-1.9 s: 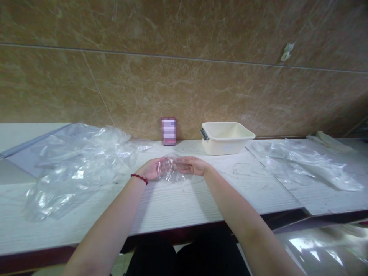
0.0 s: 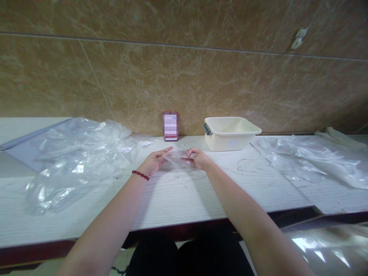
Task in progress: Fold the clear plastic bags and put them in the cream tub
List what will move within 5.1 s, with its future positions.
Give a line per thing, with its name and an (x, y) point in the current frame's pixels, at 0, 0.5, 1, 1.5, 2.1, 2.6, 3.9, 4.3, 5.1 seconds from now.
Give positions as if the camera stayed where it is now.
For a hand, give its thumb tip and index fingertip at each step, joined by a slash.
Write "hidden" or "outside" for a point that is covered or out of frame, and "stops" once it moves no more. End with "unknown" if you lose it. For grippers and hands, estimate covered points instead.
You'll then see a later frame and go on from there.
clear plastic bag: (177, 159) (177, 159) (179, 157) (174, 151) (176, 153) (177, 156) (168, 163) (172, 162) (171, 151)
left hand: (170, 155)/(171, 155) (163, 150)/(170, 153) (172, 156)/(173, 150) (169, 154)/(167, 144) (171, 159)/(169, 146) (169, 162)/(170, 148) (168, 168)/(171, 155) (168, 168)/(169, 154) (171, 157)/(163, 141)
right hand: (185, 156)/(189, 156) (187, 156)/(191, 157) (188, 154)/(190, 155) (185, 153)/(185, 143) (185, 155)/(187, 143) (186, 155)/(187, 145) (171, 167)/(170, 158) (176, 164)/(180, 156) (179, 150)/(177, 152)

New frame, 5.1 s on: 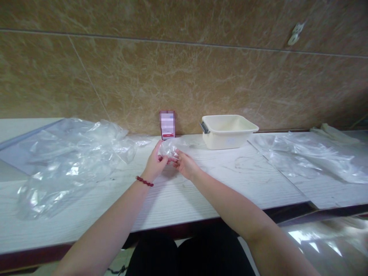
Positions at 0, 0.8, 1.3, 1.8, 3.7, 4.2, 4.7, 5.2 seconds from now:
clear plastic bag: (168, 151) (178, 148) (175, 154) (177, 155) hidden hidden hidden hidden
left hand: (169, 157)/(160, 141) (174, 160)/(167, 141) (170, 155)/(171, 149) (173, 160)/(174, 149) (176, 160)/(176, 150) (176, 160)/(177, 151) stops
right hand: (177, 150)/(175, 152) (183, 148)/(184, 148) (182, 151)/(180, 148) (180, 151)/(179, 151) unknown

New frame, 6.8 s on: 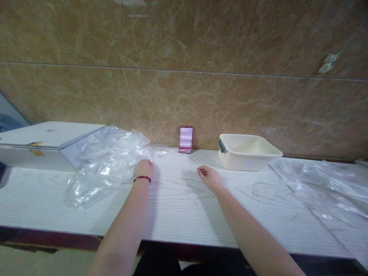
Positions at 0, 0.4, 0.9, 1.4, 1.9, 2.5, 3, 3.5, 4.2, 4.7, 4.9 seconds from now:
clear plastic bag: hidden (159, 160) (190, 173) (188, 165) (185, 155) (186, 159) (189, 173) (194, 185) (196, 177) (187, 146) (185, 157)
left hand: (151, 164)/(151, 164) (158, 157)/(157, 159) (189, 171)/(187, 173) (184, 165)/(181, 166) (174, 160)/(170, 154) (172, 157)/(172, 155) (175, 163)/(177, 162) (185, 177)/(183, 173) (178, 164)/(178, 160) (174, 135)/(173, 135) (168, 150)/(170, 151)
right hand: (199, 171)/(197, 172) (199, 170)/(197, 171) (193, 175)/(191, 168) (193, 173)/(195, 175) (199, 167)/(198, 170) (205, 163)/(202, 160) (201, 165)/(200, 165) (199, 167)/(198, 168) (203, 151)/(204, 153) (204, 135)/(202, 134) (201, 159)/(197, 157)

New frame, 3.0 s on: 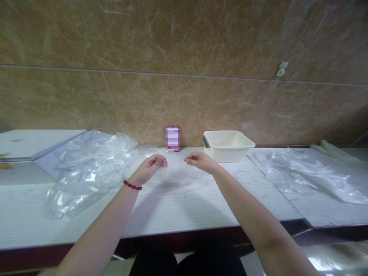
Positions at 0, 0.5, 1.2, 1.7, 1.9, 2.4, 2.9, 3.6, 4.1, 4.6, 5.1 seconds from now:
clear plastic bag: (176, 169) (180, 179) (183, 172) (172, 144) (171, 155) (174, 176) (171, 178) (170, 179) (178, 179) (178, 174) (174, 172)
left hand: (162, 161)/(164, 160) (172, 172)/(170, 170) (166, 162)/(165, 159) (159, 135)/(159, 135) (155, 150)/(157, 150) (163, 190)/(167, 185) (155, 181)/(156, 174) (148, 172)/(156, 169) (176, 182)/(176, 171) (177, 188)/(177, 174) (185, 195)/(183, 176)
right hand: (187, 160)/(186, 161) (184, 162)/(184, 164) (188, 148)/(189, 150) (187, 134)/(185, 133) (185, 155)/(182, 154) (183, 187)/(181, 187) (186, 187)/(183, 186) (182, 191)/(180, 189) (184, 185)/(185, 172) (188, 169)/(186, 168) (190, 171)/(184, 167)

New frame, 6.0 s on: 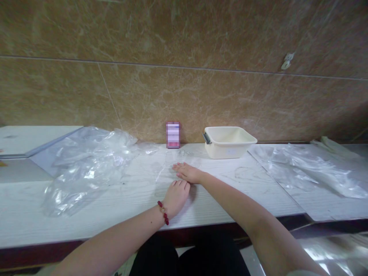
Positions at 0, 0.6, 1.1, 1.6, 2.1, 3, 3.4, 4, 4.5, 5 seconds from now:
clear plastic bag: (175, 170) (175, 169) (175, 173) (176, 173) (176, 171) (176, 172) (176, 172) (176, 173) (177, 172) (185, 173)
left hand: (187, 189)/(189, 190) (187, 191)/(189, 190) (200, 207)/(195, 191) (201, 212)/(196, 193) (196, 209)/(191, 186) (184, 180)/(185, 171) (181, 180)/(182, 168) (171, 166)/(172, 157) (179, 166)/(178, 160) (184, 177)/(183, 165)
right hand: (178, 175)/(172, 169) (179, 177)/(173, 170) (178, 180)/(171, 172) (177, 169)/(171, 161) (182, 151)/(180, 143) (176, 189)/(179, 172) (175, 188)/(178, 173) (175, 187)/(178, 173) (177, 182)/(180, 170) (197, 159)/(198, 156)

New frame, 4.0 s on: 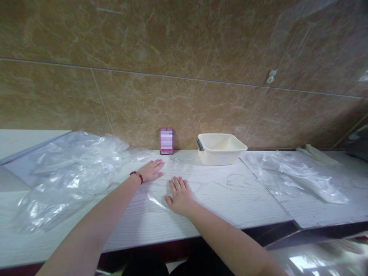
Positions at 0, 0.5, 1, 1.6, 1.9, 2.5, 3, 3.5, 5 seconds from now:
clear plastic bag: (168, 181) (169, 180) (177, 181) (180, 180) (179, 180) (179, 180) (179, 181) (177, 182) (177, 184)
left hand: (163, 173)/(165, 164) (171, 174)/(171, 167) (176, 185)/(176, 173) (179, 190)/(179, 176) (179, 194)/(179, 180) (179, 193)/(179, 178) (182, 197)/(183, 176) (175, 172)/(175, 165) (173, 176)/(176, 172)
right hand: (165, 197)/(170, 181) (168, 191)/(172, 178) (190, 166)/(191, 164) (194, 165)/(194, 161) (192, 168)/(193, 166) (194, 167)/(194, 168) (191, 166)/(191, 165) (186, 171)/(185, 162) (185, 176)/(183, 171)

